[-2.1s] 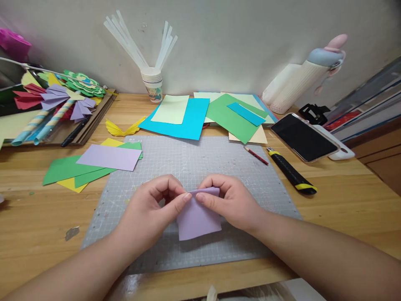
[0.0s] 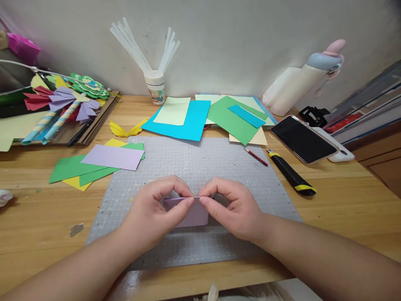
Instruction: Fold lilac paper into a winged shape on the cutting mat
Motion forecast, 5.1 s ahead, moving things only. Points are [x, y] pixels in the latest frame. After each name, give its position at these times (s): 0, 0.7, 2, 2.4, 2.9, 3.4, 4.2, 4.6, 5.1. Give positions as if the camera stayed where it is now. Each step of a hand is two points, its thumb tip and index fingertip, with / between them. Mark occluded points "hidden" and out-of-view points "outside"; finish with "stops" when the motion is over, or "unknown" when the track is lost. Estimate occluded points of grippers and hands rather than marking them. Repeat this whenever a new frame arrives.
folded lilac paper square: [190, 212] [200, 200] [186, 178] [187, 181] [192, 177] [188, 168] [186, 169] [186, 170] [186, 174]
left hand: [193, 198]/[192, 204] [181, 181]/[175, 189] [175, 170]/[169, 178] [177, 171]/[167, 182] [174, 169]/[170, 169] [189, 185]/[195, 179] [189, 182]/[192, 185] [188, 174]/[191, 181] [187, 181]/[192, 191]
right hand: [201, 200]/[201, 207] [211, 178]/[215, 185] [200, 177]/[204, 185] [202, 177]/[211, 190] [205, 173]/[217, 184] [201, 167]/[211, 184] [210, 184]/[196, 181] [216, 185]/[197, 182] [210, 189]/[196, 190]

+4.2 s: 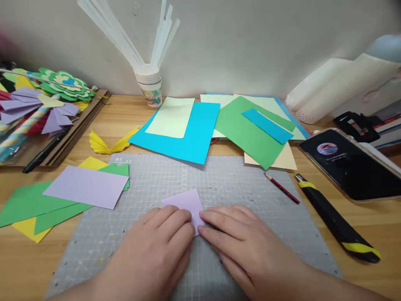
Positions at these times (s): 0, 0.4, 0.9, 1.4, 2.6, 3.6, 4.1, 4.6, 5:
folded lilac paper square: [185, 211] [185, 213] [184, 217] [188, 218] [186, 219] [188, 220] [188, 217] [187, 219] [189, 221]
left hand: [187, 237]/[193, 239] [186, 232]/[191, 234] [184, 241]/[192, 248] [191, 230]/[185, 237] [184, 241]/[186, 247] [189, 237]/[190, 244] [185, 236]/[187, 243] stops
right hand: [219, 243]/[199, 234] [227, 244]/[199, 235] [219, 252]/[197, 245] [228, 245]/[203, 239] [221, 241]/[204, 250] unknown

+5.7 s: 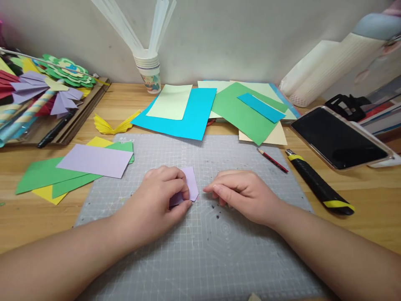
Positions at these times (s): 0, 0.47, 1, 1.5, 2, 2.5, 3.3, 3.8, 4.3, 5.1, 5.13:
folded lilac paper square: [187, 185] [187, 185] [187, 184] [187, 184] [187, 190] [180, 195] [183, 195] stops
left hand: [187, 199]/[187, 203] [186, 200]/[186, 203] [186, 199]/[186, 202] [185, 199]/[186, 203] [184, 207]/[185, 214] [182, 212]/[176, 218] [184, 207]/[182, 216] stops
right hand: [213, 186]/[206, 198] [212, 184]/[204, 194] [210, 182]/[202, 189] [209, 183]/[201, 190] [210, 219]/[191, 211] [202, 230]/[190, 227] [210, 226]/[190, 217] [214, 228]/[192, 221] [212, 229]/[193, 219] [208, 226]/[192, 224] [208, 225]/[192, 224]

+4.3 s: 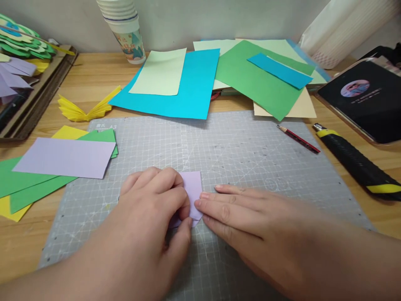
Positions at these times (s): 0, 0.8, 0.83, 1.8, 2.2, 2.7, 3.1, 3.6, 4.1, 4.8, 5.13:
folded lilac paper square: [189, 195] [189, 196] [189, 196] [189, 195] [188, 194] [189, 194] [189, 195] [185, 198] [178, 202] stops
left hand: [187, 213]/[186, 223] [188, 211]/[184, 223] [188, 211]/[184, 222] [186, 212]/[184, 224] [188, 210]/[184, 224] [187, 212]/[185, 225] [187, 211]/[185, 223] [183, 212]/[177, 222] [165, 213]/[158, 223] [149, 273]/[182, 236] [142, 282]/[191, 227]
right hand: [232, 240]/[203, 225] [227, 238]/[202, 229] [227, 237]/[202, 230] [226, 247]/[194, 226] [222, 250]/[193, 225] [226, 251]/[192, 226] [225, 252]/[194, 227] [222, 262]/[197, 230] [231, 243]/[194, 224] [223, 257]/[193, 228] [219, 259]/[195, 227]

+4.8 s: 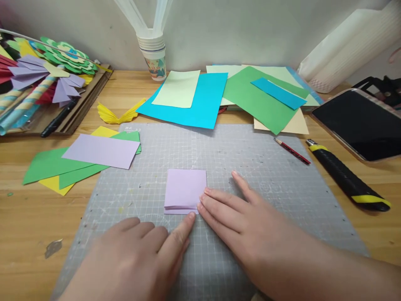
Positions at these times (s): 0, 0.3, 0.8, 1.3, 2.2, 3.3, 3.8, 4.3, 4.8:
left hand: [162, 242]/[189, 218] [153, 254]/[196, 214] unknown
right hand: [221, 240]/[198, 215] [218, 239]/[199, 214] [221, 237]/[199, 217] [219, 238]/[199, 218] [212, 234]/[186, 209] [212, 235]/[186, 211] [211, 235]/[186, 211] [212, 234]/[186, 211] [207, 245]/[177, 207]

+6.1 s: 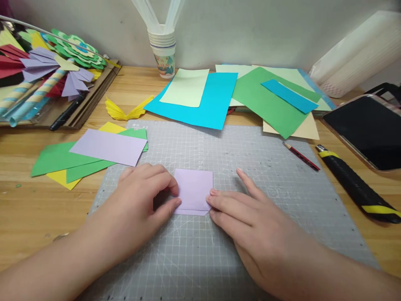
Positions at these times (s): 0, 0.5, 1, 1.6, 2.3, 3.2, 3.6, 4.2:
folded lilac paper square: [193, 191] [206, 199] [198, 209] [218, 190] [213, 188] [210, 188] stops
left hand: [179, 198]/[174, 199] [185, 212]/[189, 220] [178, 188]/[173, 183] [190, 212]/[208, 202] [188, 215]/[208, 211] [189, 217]/[208, 213] [190, 217]/[207, 212] [187, 221]/[205, 214]
right hand: [235, 222]/[212, 221] [228, 201]/[217, 172] [224, 207]/[215, 182] [234, 190]/[228, 180] [216, 213]/[210, 209] [214, 209]/[212, 214] [217, 206]/[213, 211] [216, 208]/[215, 214]

